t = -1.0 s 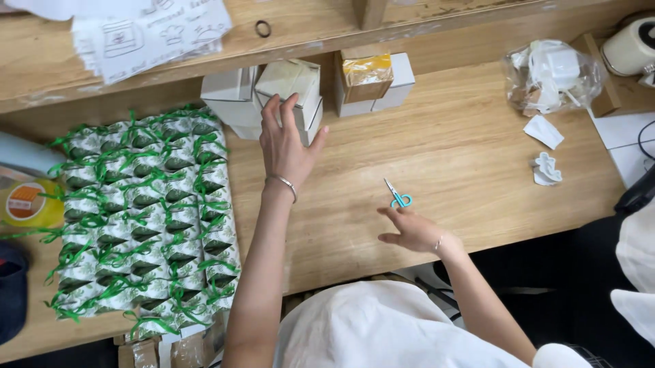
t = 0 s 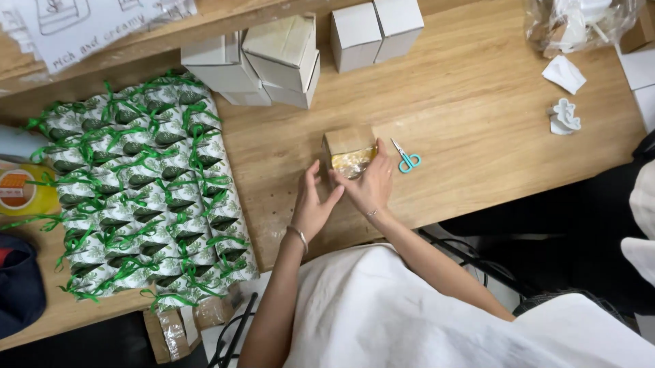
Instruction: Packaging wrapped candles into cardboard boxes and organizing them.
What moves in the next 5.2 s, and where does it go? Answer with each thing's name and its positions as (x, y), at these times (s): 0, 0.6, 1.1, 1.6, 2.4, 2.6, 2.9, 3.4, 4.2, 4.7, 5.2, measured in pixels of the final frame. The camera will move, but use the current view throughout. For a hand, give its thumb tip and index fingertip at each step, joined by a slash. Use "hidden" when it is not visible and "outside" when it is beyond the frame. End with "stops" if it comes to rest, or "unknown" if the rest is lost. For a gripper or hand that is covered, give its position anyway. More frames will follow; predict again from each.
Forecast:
small brown cardboard box with yellow tape: (351, 151) (327, 166) (322, 164) (328, 173) (323, 177) (324, 175) (325, 178) (324, 177) (322, 172) (322, 175) (323, 184)
small teal-handled scissors: (406, 157) (396, 160) (404, 172) (368, 203) (367, 212) (358, 216) (353, 208) (340, 200) (329, 181) (389, 168) (392, 180)
left hand: (341, 189)/(316, 161) (352, 192)/(300, 161) (346, 192)/(302, 158) (341, 204)/(311, 162) (326, 194)/(317, 177) (324, 194)/(318, 177) (326, 198)/(320, 177) (338, 200)/(325, 177) (339, 201)/(329, 179) (329, 196)/(310, 162) (315, 195)/(314, 194)
right hand: (332, 174)/(382, 140) (395, 170)/(403, 161) (403, 180)/(415, 183) (372, 211)/(374, 212) (373, 220)/(371, 215) (362, 225)/(365, 227) (352, 207)/(367, 223) (339, 205)/(354, 217) (332, 184)/(344, 197) (389, 179)/(402, 177) (400, 185)/(402, 179)

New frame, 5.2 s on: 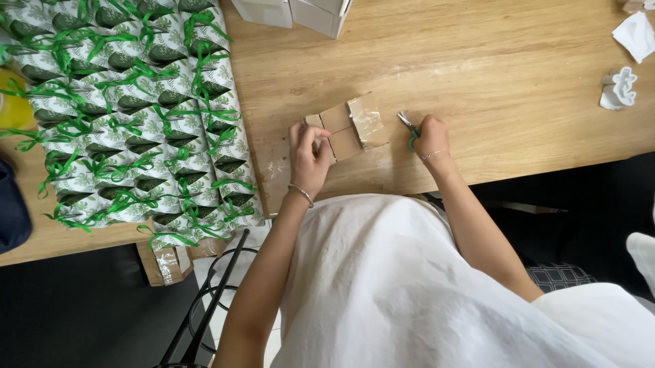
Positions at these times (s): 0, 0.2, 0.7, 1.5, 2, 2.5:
small brown cardboard box with yellow tape: (346, 130) (340, 133) (348, 121) (364, 122) (356, 123) (360, 131)
leaf-print wrapped candle with green ribbon: hidden hidden hidden (362, 125) (351, 130) (356, 96)
left hand: (329, 140)/(328, 138) (316, 142)/(311, 136) (315, 142)/(297, 125) (344, 137)/(333, 101) (335, 137)/(324, 125) (333, 141)/(326, 143)
right hand: (419, 135)/(423, 129) (378, 118)/(397, 101) (391, 94)/(389, 86) (386, 118)/(383, 105) (368, 124)/(348, 116) (376, 94)/(377, 86)

